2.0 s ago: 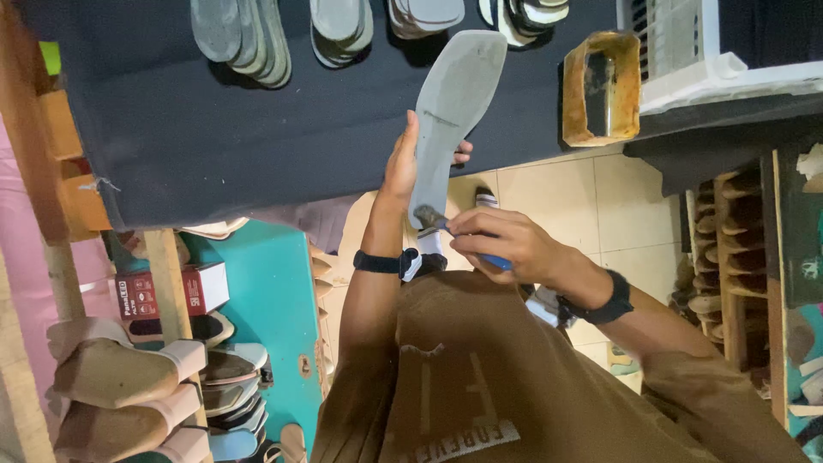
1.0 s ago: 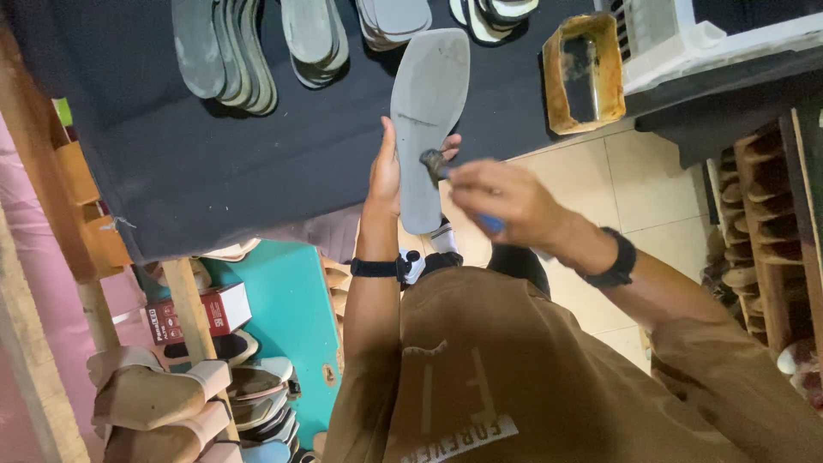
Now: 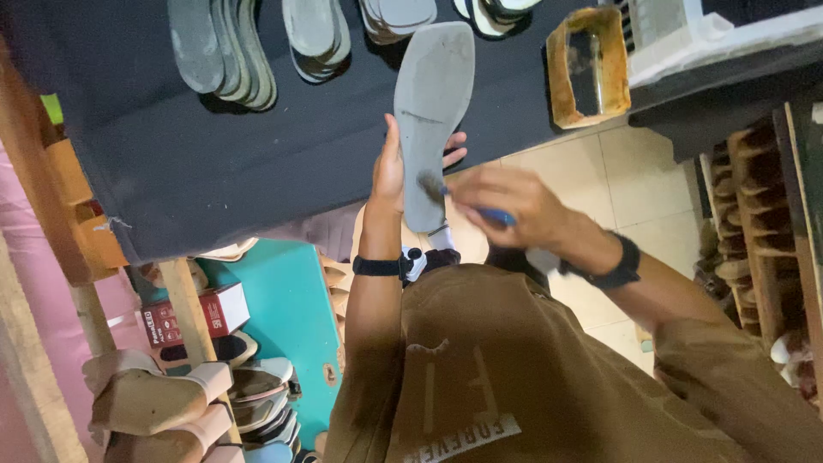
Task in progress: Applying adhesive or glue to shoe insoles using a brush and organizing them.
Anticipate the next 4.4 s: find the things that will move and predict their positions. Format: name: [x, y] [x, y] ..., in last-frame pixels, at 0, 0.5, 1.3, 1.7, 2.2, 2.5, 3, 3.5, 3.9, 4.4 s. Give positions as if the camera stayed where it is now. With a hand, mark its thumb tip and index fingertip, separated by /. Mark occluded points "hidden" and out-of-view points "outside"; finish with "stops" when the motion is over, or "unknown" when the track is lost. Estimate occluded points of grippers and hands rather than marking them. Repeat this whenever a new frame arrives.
blue-handled glue brush: [468, 203] [463, 230] [501, 139] [445, 222] [502, 92] [450, 224] [586, 143] [587, 65] [573, 65] [573, 65]
grey insole with a dark line: [427, 123] [426, 126] [430, 133] [426, 130] [427, 130] [420, 128] [424, 128] [425, 126] [424, 131] [496, 179]
left hand: [383, 119]/[439, 113] [381, 120]/[438, 114] [389, 123]/[442, 119] [385, 118]/[437, 115] [386, 120]/[438, 118] [374, 120]/[431, 112] [382, 118]/[433, 106] [385, 116]/[438, 107] [384, 120]/[434, 108] [469, 144]/[512, 156]
right hand: [465, 214]/[457, 205] [457, 239]/[451, 232] [481, 149]/[476, 145] [443, 224]/[426, 213] [484, 113]/[473, 100] [443, 235]/[429, 222] [571, 153]/[572, 149] [587, 90]/[595, 58] [532, 148]/[564, 85] [604, 150]/[627, 109]

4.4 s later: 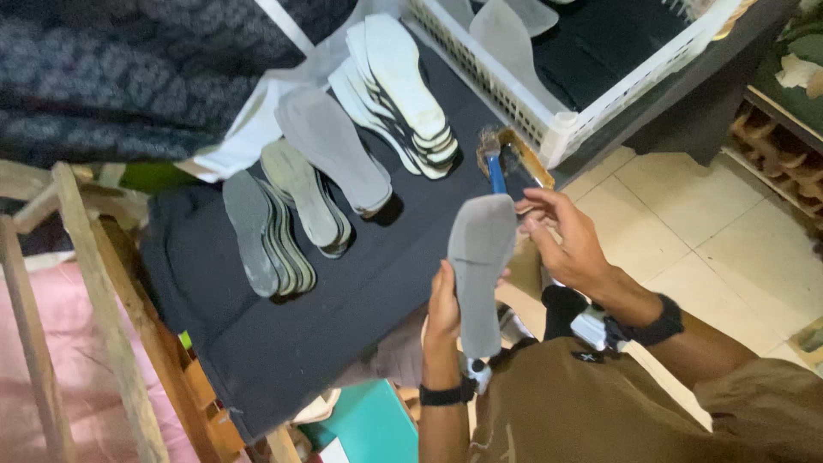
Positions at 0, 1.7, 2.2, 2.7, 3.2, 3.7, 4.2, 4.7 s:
blue-handled glue brush: [495, 167] [495, 167] [495, 167] [495, 167] [495, 167] [495, 167] [488, 157] [507, 141]
grey insole with a dark line: [478, 270] hidden [540, 39] stops
left hand: [440, 258]/[481, 249] [511, 206]/[503, 195] [518, 207]/[520, 193] [501, 235]/[505, 225] [431, 298]/[436, 285] [393, 356]/[399, 341] [384, 360]/[392, 345] [353, 322]/[359, 307]

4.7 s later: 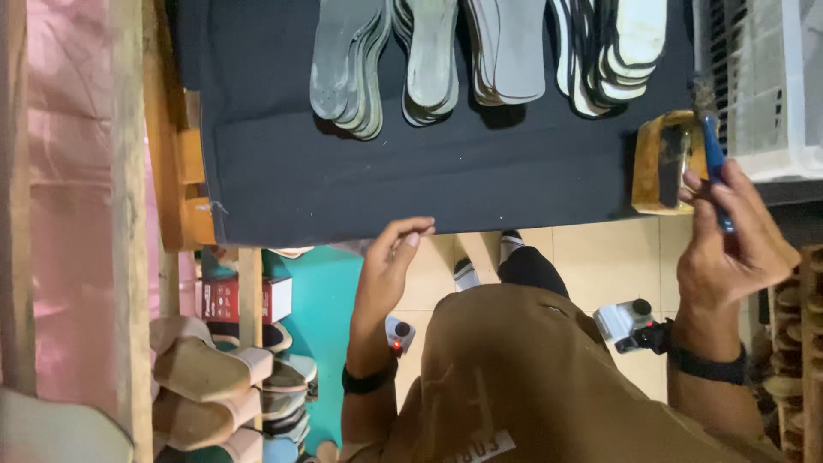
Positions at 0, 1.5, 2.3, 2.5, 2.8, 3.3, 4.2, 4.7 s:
blue-handled glue brush: [712, 154] [804, 188] [781, 134] [755, 139] [708, 150] [679, 153] [688, 173] [640, 206]
plain grey insole: [517, 36] outside [514, 11] [441, 70] [479, 142] [502, 179] [485, 190] [488, 190]
left hand: [416, 235]/[428, 222] [552, 74]/[495, 60] [523, 129]/[505, 116] [504, 175]/[515, 147] [477, 214]/[496, 178] [480, 221]/[493, 192] [459, 172]/[502, 209] [459, 168]/[513, 190]
right hand: [703, 188]/[712, 177] outside outside outside [745, 135]/[755, 131] [681, 144]/[694, 135] [691, 168]/[698, 159] [634, 193]/[643, 183]

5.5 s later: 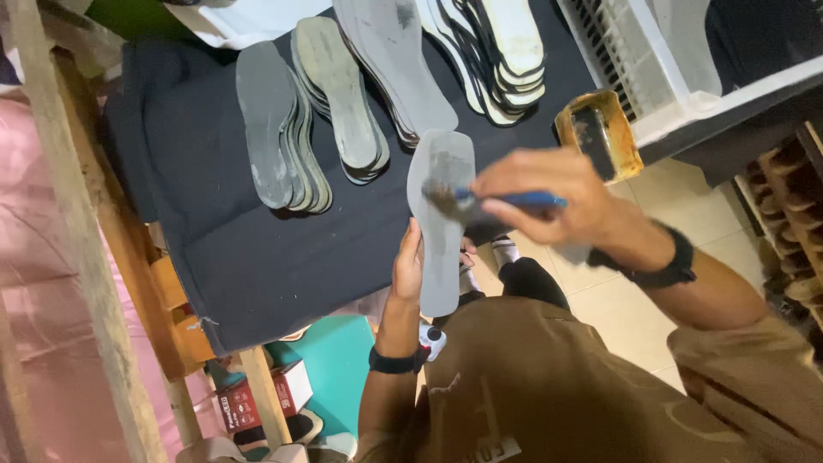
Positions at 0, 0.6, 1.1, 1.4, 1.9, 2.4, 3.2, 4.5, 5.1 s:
blue-handled glue brush: [495, 199] [478, 170] [484, 168] [476, 239] [483, 226] [494, 205] [476, 250] [562, 231] [638, 240]
plain grey insole: [440, 221] [430, 221] [428, 224] [416, 223] [429, 224] [433, 222] [421, 199] [468, 163] [508, 169]
left hand: [411, 219]/[451, 215] [403, 219]/[443, 222] [396, 223]/[442, 228] [387, 221]/[432, 222] [399, 219]/[440, 216] [400, 219]/[441, 213] [400, 213]/[420, 186] [451, 194]/[465, 163] [492, 201]/[501, 168]
right hand: [487, 213]/[481, 197] [469, 191]/[469, 176] [474, 185]/[474, 169] [485, 254]/[471, 241] [489, 253]/[477, 230] [485, 222]/[485, 209] [475, 265]/[470, 253] [561, 246]/[559, 237] [637, 261]/[641, 248]

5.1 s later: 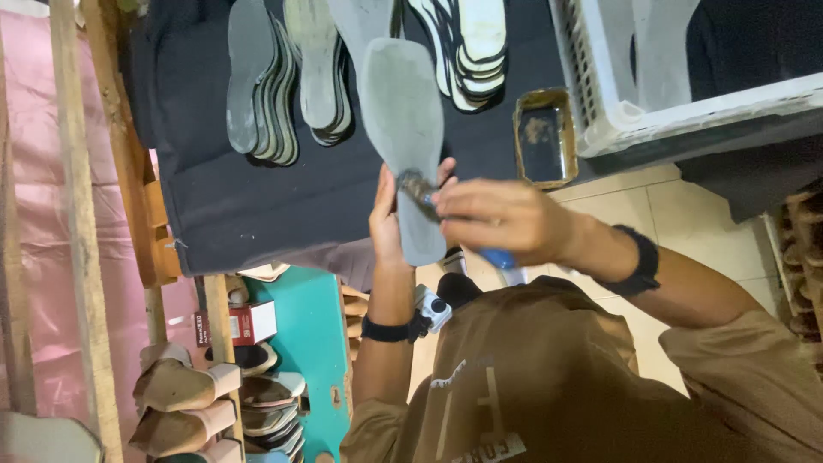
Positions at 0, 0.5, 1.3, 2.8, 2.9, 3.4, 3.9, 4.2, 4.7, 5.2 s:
blue-handled glue brush: [457, 223] [530, 202] [546, 252] [587, 180] [608, 154] [554, 202] [507, 202] [483, 129] [423, 141] [391, 213]
plain grey insole: [408, 148] [440, 141] [452, 144] [491, 172] [494, 176] [481, 182] [454, 185] [431, 178] [400, 180] [376, 191]
left hand: [386, 174]/[404, 146] [416, 169]/[434, 137] [429, 167]/[444, 136] [466, 190]/[487, 165] [469, 193]/[489, 170] [459, 195]/[477, 175] [430, 197]/[452, 179] [404, 190]/[429, 176] [375, 193]/[400, 176] [348, 204]/[372, 188]
right hand: [457, 242]/[453, 229] [514, 213]/[514, 204] [539, 264]/[537, 258] [578, 188]/[574, 177] [597, 161]/[595, 150] [550, 205]/[546, 202] [499, 209]/[498, 198] [473, 135]/[473, 127] [420, 144]/[415, 141] [391, 211]/[388, 208]

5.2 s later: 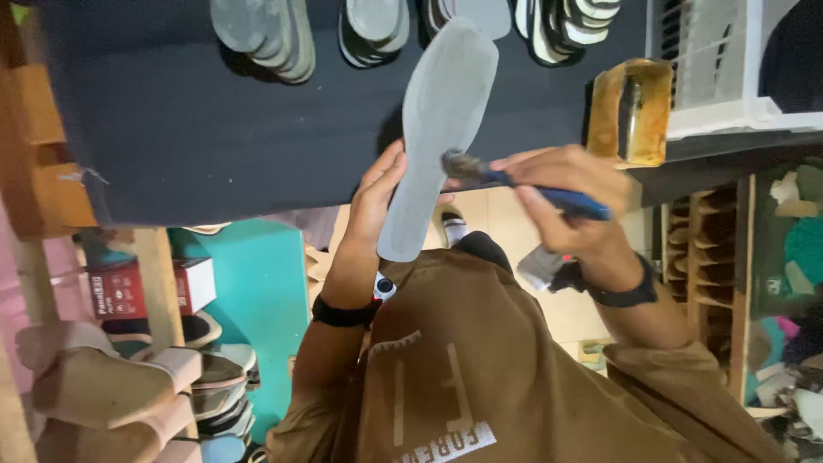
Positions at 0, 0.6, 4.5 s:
blue-handled glue brush: [527, 186] [684, 129] [649, 133]
plain grey insole: [437, 138] [424, 146] outside
left hand: [398, 152]/[425, 131] [407, 140]/[434, 125] [475, 154]/[480, 138]
right hand: [524, 183]/[524, 178] [712, 111]/[723, 95] outside

